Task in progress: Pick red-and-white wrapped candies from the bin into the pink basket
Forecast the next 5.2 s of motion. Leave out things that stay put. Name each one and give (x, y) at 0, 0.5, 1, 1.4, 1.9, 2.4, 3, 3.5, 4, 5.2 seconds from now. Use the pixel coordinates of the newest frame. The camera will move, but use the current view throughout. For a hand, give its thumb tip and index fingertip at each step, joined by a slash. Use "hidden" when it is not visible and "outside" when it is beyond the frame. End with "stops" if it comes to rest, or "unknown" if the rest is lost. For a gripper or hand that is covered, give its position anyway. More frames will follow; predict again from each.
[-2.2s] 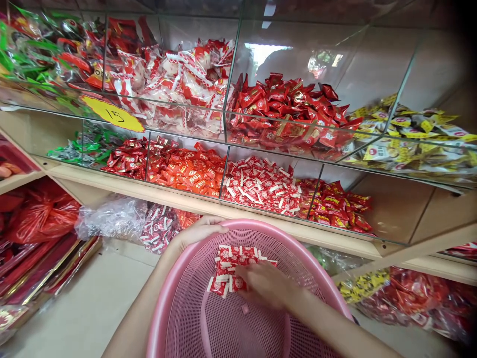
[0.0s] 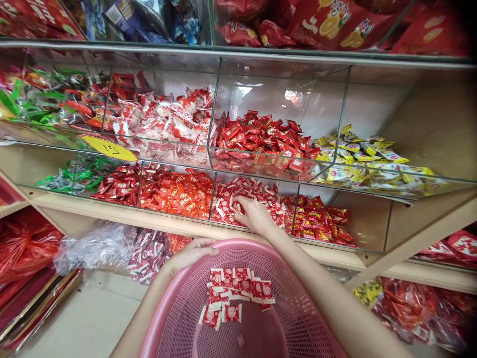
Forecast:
pink plastic basket: (241, 313) (242, 314) (241, 315) (241, 316) (242, 316) (243, 316) (243, 324) stops
red-and-white wrapped candy: hidden hidden hidden hidden hidden hidden (236, 212) (227, 300) (226, 308) (225, 308)
right hand: (238, 211)/(233, 200) (240, 209)/(233, 202) (236, 216)/(230, 209) (235, 214)/(224, 198) (237, 213)/(234, 210) (236, 215)/(238, 211) (237, 217)/(237, 210) (237, 312)/(232, 308) (231, 319)/(230, 304) (254, 315)/(248, 309)

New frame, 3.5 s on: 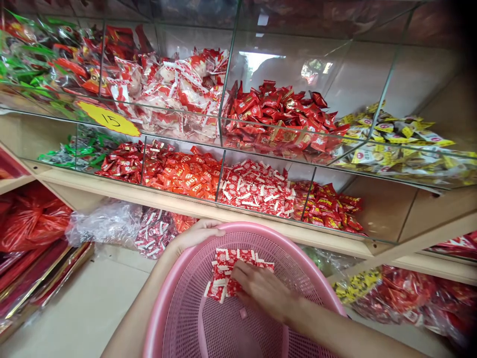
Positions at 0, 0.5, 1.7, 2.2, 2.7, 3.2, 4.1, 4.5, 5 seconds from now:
right hand: (241, 288)/(236, 285) (234, 293)/(234, 281) (257, 292)/(251, 285) (255, 288)/(251, 283) (232, 294)/(231, 285) (243, 292)/(243, 279) (216, 305)/(218, 291) (226, 282)/(232, 273) (234, 294)/(234, 283)

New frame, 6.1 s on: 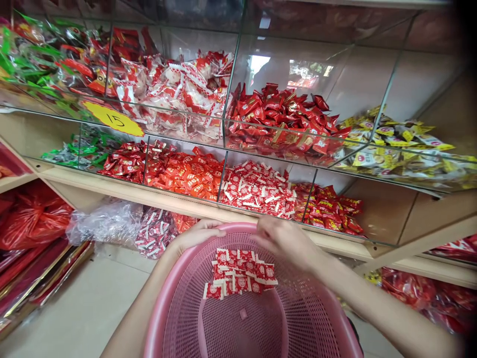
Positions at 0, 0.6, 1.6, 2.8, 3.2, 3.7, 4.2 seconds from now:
red-and-white wrapped candy: hidden hidden (246, 196) (267, 266) (263, 264) (264, 268) hidden
right hand: (256, 237)/(262, 237) (259, 194)/(258, 192) (249, 193)/(249, 192) (274, 266)/(269, 264) (269, 262)/(264, 260) (269, 284)/(267, 280) (242, 282)/(243, 276)

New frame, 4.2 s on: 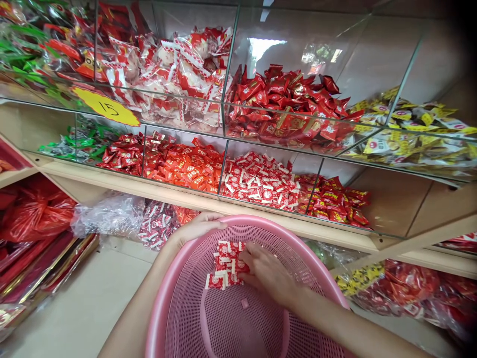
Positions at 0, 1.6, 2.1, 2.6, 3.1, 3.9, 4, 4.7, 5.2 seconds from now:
right hand: (243, 274)/(244, 267) (275, 191)/(260, 188) (272, 191)/(268, 190) (261, 188)/(262, 186) (248, 184)/(253, 185) (256, 193)/(256, 190) (256, 194)/(256, 191) (242, 193)/(249, 186) (250, 188)/(254, 190)

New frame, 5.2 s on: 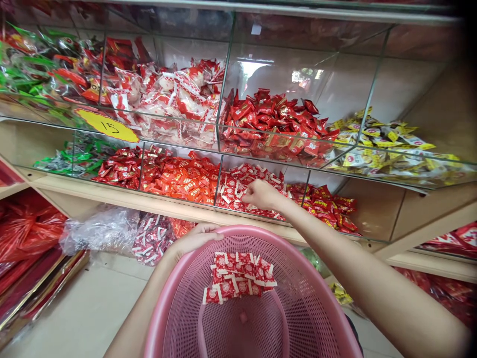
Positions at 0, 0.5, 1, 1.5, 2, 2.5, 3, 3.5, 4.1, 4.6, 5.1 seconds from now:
red-and-white wrapped candy: hidden hidden hidden hidden hidden (246, 200) (241, 252) (242, 276) (244, 277) hidden hidden
right hand: (245, 198)/(250, 201) (249, 198)/(247, 197) (245, 200)/(246, 196) (251, 204)/(248, 197) (254, 206)/(252, 200) (244, 205)/(246, 203) (245, 256)/(235, 247) (243, 284)/(240, 282) (246, 265)/(242, 271) (232, 283)/(226, 281) (229, 292)/(231, 292)

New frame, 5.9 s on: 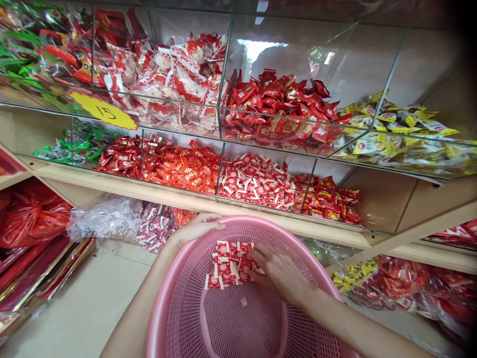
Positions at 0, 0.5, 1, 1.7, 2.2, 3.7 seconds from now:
right hand: (251, 270)/(252, 264) (254, 269)/(251, 266) (249, 274)/(247, 271) (243, 270)/(245, 267) (253, 190)/(251, 191) (229, 185)/(230, 178)

